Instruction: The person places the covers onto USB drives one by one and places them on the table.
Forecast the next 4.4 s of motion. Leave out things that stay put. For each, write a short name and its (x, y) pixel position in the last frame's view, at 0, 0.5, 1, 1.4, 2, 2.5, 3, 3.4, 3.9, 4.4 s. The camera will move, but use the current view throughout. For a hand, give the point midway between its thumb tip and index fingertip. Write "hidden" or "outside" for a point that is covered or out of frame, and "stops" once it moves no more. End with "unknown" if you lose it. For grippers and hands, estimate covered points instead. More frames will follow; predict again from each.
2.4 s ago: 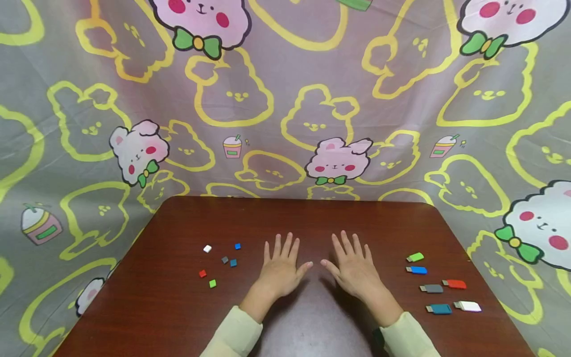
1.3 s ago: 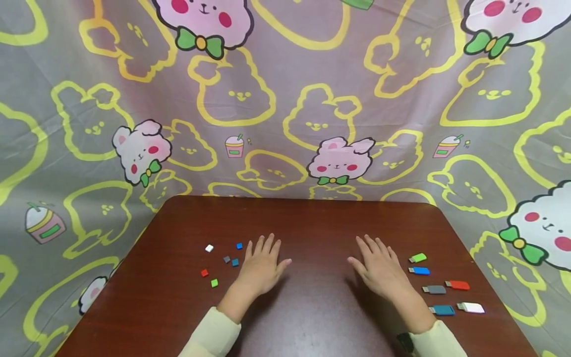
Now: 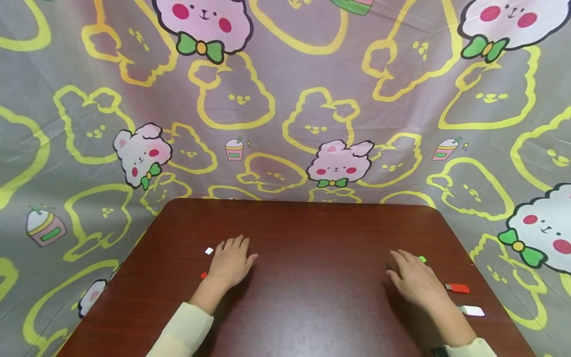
blue USB cap: (239, 248) (239, 248) (239, 248) (239, 248) (239, 248) (239, 248) (241, 248) (243, 247) (245, 246) (257, 252)
blue USB drive: (418, 274) (418, 274) (418, 274) (418, 274) (418, 274) (418, 274) (416, 273) (415, 271) (406, 269) (396, 271)
left hand: (252, 248) (242, 247) (238, 246) (234, 247) (235, 248) (240, 247) (242, 247) (241, 247) (250, 249) (262, 255)
right hand: (390, 263) (401, 267) (408, 269) (414, 275) (416, 276) (417, 274) (417, 275) (416, 274) (405, 272) (395, 275)

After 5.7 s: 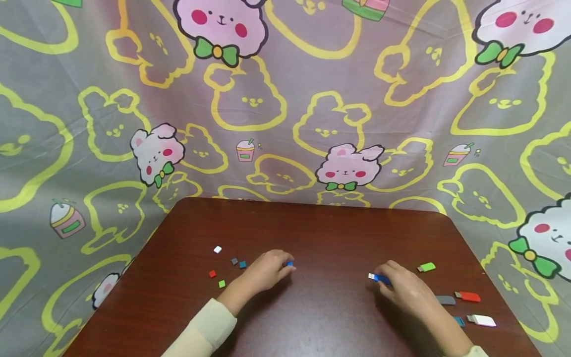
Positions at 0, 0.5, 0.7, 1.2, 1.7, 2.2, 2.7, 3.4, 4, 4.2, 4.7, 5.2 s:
blue USB cap: (290, 264) (297, 266) (299, 268) (302, 271) (307, 272) (311, 276) (314, 277) (319, 280) stops
blue USB drive: (380, 279) (366, 278) (362, 278) (358, 280) (353, 281) (343, 280) (340, 281) (336, 281) stops
left hand: (293, 266) (300, 270) (301, 271) (304, 274) (309, 276) (313, 278) (317, 281) (321, 282) stops
right hand: (378, 282) (363, 282) (360, 282) (356, 283) (350, 283) (341, 282) (337, 283) (334, 283) stops

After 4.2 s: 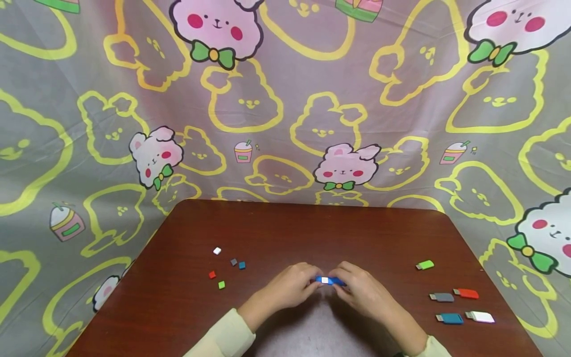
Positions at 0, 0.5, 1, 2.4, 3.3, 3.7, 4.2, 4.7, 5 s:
blue USB cap: (319, 280) (320, 280) (320, 280) (319, 281) (320, 292) (321, 295) stops
blue USB drive: (333, 282) (333, 281) (331, 281) (329, 282) (330, 293) (330, 296) stops
left hand: (323, 282) (324, 284) (323, 282) (320, 283) (320, 291) (319, 293) (317, 293) (311, 291) (307, 290)
right hand: (331, 283) (330, 284) (329, 283) (326, 284) (330, 297) (330, 300) stops

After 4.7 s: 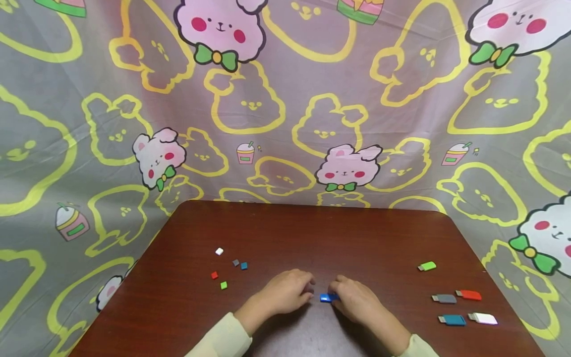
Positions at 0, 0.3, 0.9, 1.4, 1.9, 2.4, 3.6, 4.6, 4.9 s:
teal USB drive: (453, 319) (453, 319) (453, 319) (453, 319) (453, 319) (453, 319) (453, 319) (444, 315) (434, 312)
left hand: (313, 291) (309, 290) (294, 279) (269, 271) (253, 268) (246, 268) (246, 269) (248, 270) (252, 272)
right hand: (334, 302) (334, 302) (348, 299) (373, 298) (400, 305) (419, 313) (449, 324) (438, 320) (427, 315)

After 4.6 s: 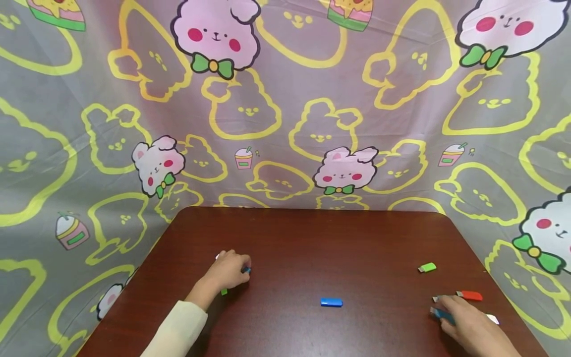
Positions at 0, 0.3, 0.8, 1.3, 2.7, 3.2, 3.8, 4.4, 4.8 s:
teal USB cap: (247, 269) (252, 271) (261, 274) (269, 273) (290, 286) (294, 290) (299, 291) (308, 294) (313, 296)
teal USB drive: (443, 315) (433, 312) (416, 309) (406, 305) (375, 302) (365, 300) (359, 300) (342, 300) (336, 301)
left hand: (247, 274) (252, 276) (264, 279) (271, 276) (293, 289) (296, 293) (302, 295) (310, 296) (314, 299)
right hand: (438, 322) (427, 317) (411, 311) (401, 309) (371, 304) (362, 302) (355, 303) (339, 302) (333, 302)

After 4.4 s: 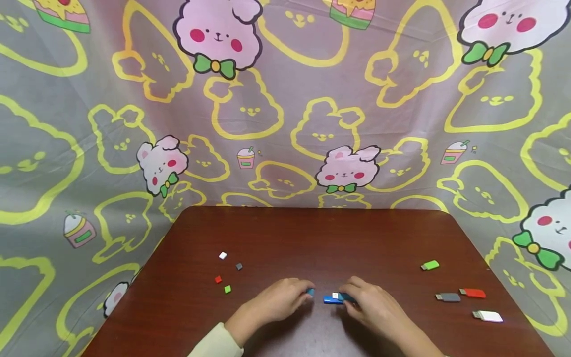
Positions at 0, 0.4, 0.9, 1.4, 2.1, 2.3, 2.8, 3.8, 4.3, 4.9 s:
teal USB cap: (310, 292) (315, 293) (319, 296) (320, 296) (322, 297) (322, 297) (324, 297) (322, 296) (324, 307) (326, 317)
teal USB drive: (344, 297) (338, 297) (336, 299) (337, 299) (336, 299) (337, 299) (336, 298) (334, 298) (335, 308) (336, 317)
left hand: (312, 293) (317, 296) (320, 298) (323, 299) (326, 300) (326, 300) (327, 299) (324, 299) (323, 311) (321, 313)
right hand: (341, 299) (336, 299) (333, 300) (333, 300) (333, 301) (333, 300) (332, 300) (331, 300) (336, 311) (338, 321)

